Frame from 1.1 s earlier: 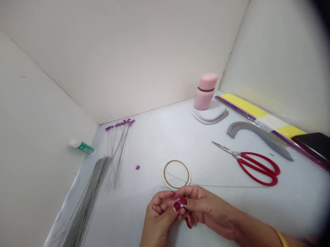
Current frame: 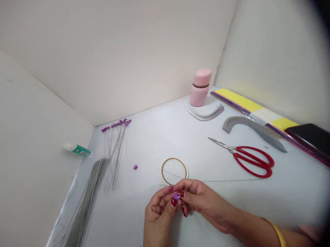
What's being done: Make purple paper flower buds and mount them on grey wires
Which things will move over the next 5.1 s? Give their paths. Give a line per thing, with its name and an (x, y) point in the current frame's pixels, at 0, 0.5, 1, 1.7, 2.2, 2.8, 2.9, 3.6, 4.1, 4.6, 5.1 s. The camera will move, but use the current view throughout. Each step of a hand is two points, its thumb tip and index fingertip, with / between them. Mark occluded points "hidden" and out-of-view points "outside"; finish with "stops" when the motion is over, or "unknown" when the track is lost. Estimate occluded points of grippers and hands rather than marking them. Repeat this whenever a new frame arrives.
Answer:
left hand: (179, 199)/(173, 189) (176, 201)/(178, 195) (177, 201)/(176, 197) (171, 205)/(176, 201) (171, 206)/(176, 199) (173, 207)/(178, 200) (171, 206)/(177, 200) (171, 206)/(178, 200) (172, 205)/(179, 200) (176, 198)/(178, 198) (177, 197)/(177, 198)
right hand: (178, 192)/(173, 191) (176, 190)/(171, 190) (178, 191)/(181, 199) (178, 195)/(180, 202) (178, 203)/(179, 202) (178, 197)/(179, 201) (177, 197)/(178, 202) (177, 197)/(177, 204) (177, 196)/(179, 203) (177, 197)/(178, 205) (176, 201)/(178, 205)

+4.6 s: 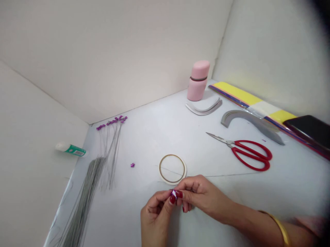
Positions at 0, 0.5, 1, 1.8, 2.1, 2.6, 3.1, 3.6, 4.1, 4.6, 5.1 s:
purple paper flower bud: (174, 194) (174, 194) (174, 194) (174, 194) (174, 195) (174, 195) (173, 194) (172, 194) (158, 187) stops
left hand: (174, 196)/(176, 195) (175, 195)/(175, 195) (175, 194)/(175, 195) (176, 197)/(176, 196) (174, 197)/(176, 196) (175, 197)/(177, 195) (174, 195)/(176, 195) (173, 193)/(172, 191) (159, 187)/(156, 184) (156, 188)/(156, 184) (157, 189)/(158, 184)
right hand: (175, 195)/(176, 202) (175, 199)/(176, 202) (178, 192)/(172, 193) (180, 196)/(178, 203) (179, 196)/(177, 201) (180, 196)/(178, 203) (180, 195)/(176, 202) (182, 192)/(175, 197) (196, 158)/(190, 159) (191, 175)/(191, 182) (189, 187)/(189, 183)

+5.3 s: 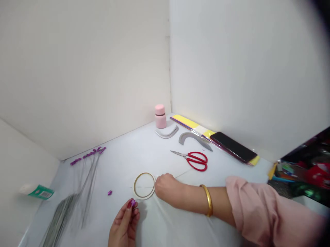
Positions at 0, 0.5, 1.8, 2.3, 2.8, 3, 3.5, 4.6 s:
purple paper flower bud: (133, 203) (133, 203) (133, 204) (133, 203) (138, 204) (142, 205) (145, 204) (145, 204)
thin grey wire: (178, 176) (166, 182) hidden (152, 185) (150, 188) (148, 190) (145, 194) (145, 194)
left hand: (131, 209)/(131, 202) (132, 209)/(131, 201) (133, 203)/(132, 202) (134, 202)/(133, 201) (136, 203)/(136, 202) (140, 203)/(141, 202) (144, 203)/(144, 202) (144, 204)/(143, 203)
right hand: (160, 196)/(159, 192) (173, 190)/(171, 183) (160, 185)/(152, 186) (172, 185)/(166, 189) (169, 193)/(165, 197) (161, 200)/(154, 205) (160, 207)/(152, 210) (161, 207)/(151, 207)

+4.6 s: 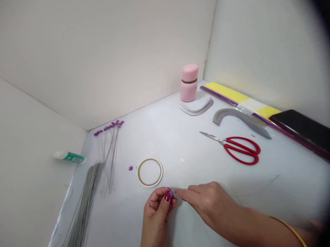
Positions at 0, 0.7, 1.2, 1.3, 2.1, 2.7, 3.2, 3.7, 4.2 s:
left hand: (170, 194)/(167, 190) (170, 195)/(168, 192) (172, 196)/(169, 193) (172, 196)/(170, 193) (173, 196)/(172, 195) stops
right hand: (189, 198)/(176, 195) (190, 198)/(178, 197) (189, 198)/(179, 200) (189, 199)/(180, 201) (191, 200)/(184, 203) stops

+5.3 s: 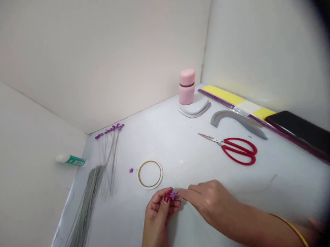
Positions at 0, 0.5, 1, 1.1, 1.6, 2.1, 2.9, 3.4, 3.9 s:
purple paper flower bud: (172, 196) (173, 196) (173, 197) (174, 198) (176, 201) stops
left hand: (170, 194)/(172, 190) (171, 194)/(173, 190) (172, 196)/(174, 197) (172, 196)/(174, 198) (174, 195)/(177, 200) (176, 195)/(178, 202) stops
right hand: (191, 197)/(181, 199) (192, 198)/(181, 199) (191, 199)/(185, 203) (191, 199)/(187, 205) (194, 200)/(189, 205) (195, 201)/(190, 206) (197, 204)/(190, 207) (195, 201)/(192, 207) (196, 201)/(192, 208)

